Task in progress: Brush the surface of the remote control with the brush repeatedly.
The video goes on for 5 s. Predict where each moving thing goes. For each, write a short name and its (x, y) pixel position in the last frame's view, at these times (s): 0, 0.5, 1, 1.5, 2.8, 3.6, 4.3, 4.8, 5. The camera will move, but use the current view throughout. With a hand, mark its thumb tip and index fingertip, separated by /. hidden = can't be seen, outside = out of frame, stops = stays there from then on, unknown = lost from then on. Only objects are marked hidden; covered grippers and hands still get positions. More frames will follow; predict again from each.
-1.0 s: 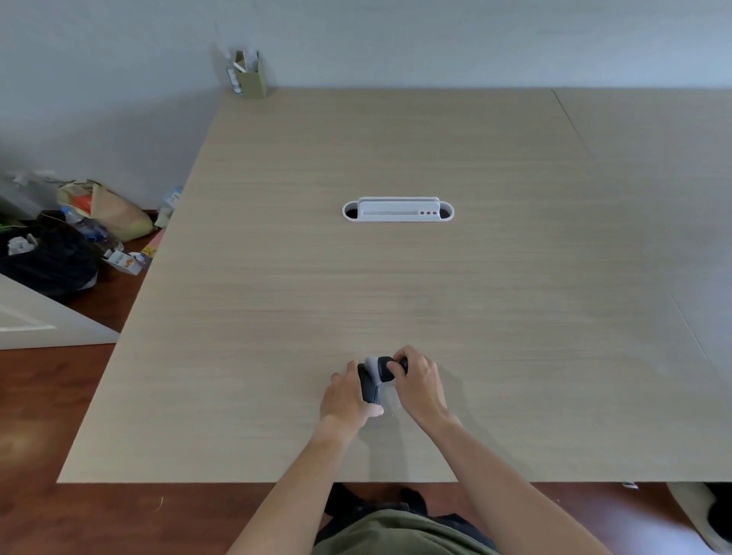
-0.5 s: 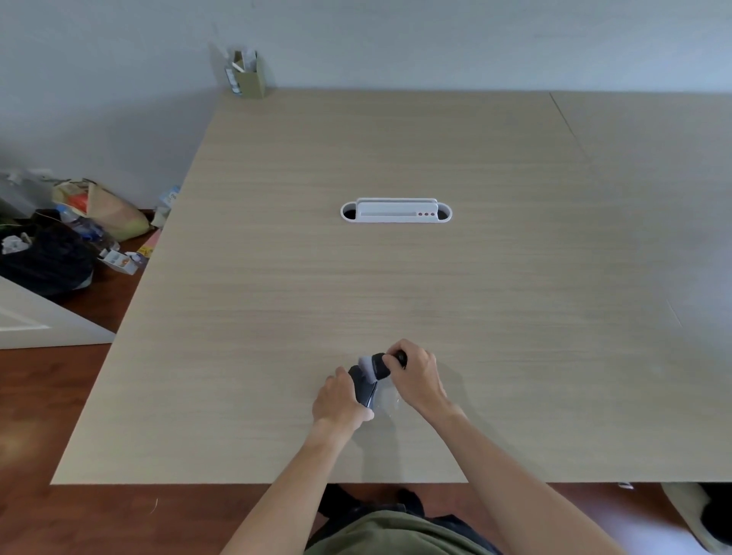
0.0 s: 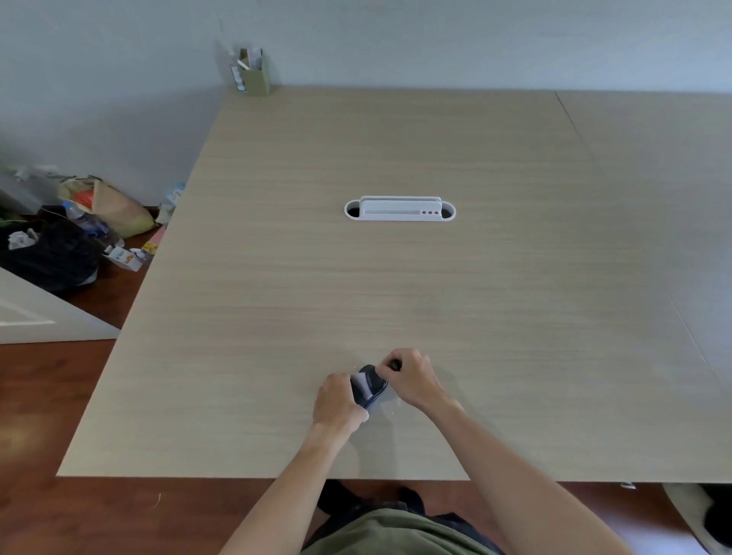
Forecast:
small black brush with pale bristles: (374, 377) (387, 360) (394, 376) (384, 368) (384, 369) (385, 387) (384, 395) (398, 364) (380, 374)
left hand: (360, 417)/(362, 400) (363, 418)/(352, 403) (365, 415)/(354, 391) (361, 415)/(352, 388) (367, 408)/(349, 385) (350, 412)/(368, 359) (373, 418)/(357, 362) (354, 408)/(349, 383) (351, 405)/(347, 386)
right hand: (384, 368)/(384, 375) (395, 351)/(396, 358) (404, 370)/(404, 376) (394, 358)/(394, 363) (393, 362)/(394, 369) (394, 383)/(393, 390) (393, 388)/(390, 395) (408, 363)/(406, 368) (401, 371)/(390, 372)

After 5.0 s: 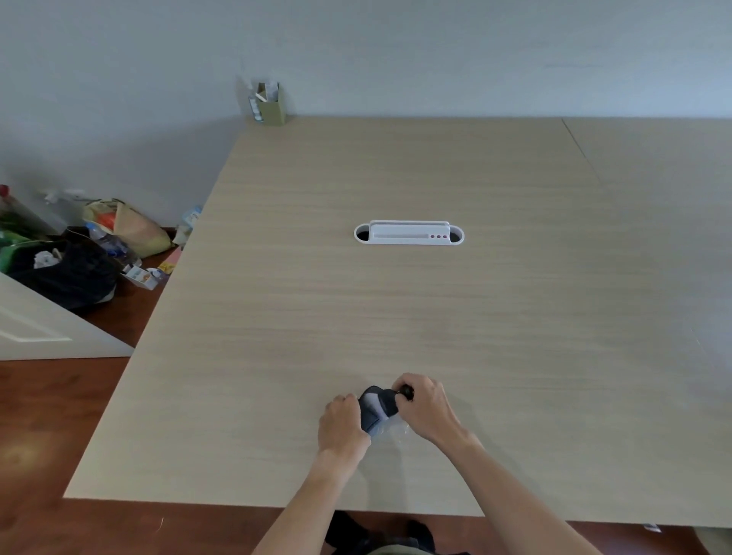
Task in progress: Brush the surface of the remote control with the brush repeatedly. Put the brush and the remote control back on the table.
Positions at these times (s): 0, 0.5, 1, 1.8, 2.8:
small black brush with pale bristles: (388, 400) (368, 383) (392, 378) (403, 407) (421, 401)
left hand: (357, 432)/(354, 412) (373, 440)/(354, 422) (371, 426)/(352, 410) (367, 439)/(369, 389) (392, 432)/(383, 384)
right hand: (409, 397)/(398, 399) (381, 373)/(377, 381) (403, 376)/(396, 380) (419, 408)/(411, 408) (433, 445)/(417, 428)

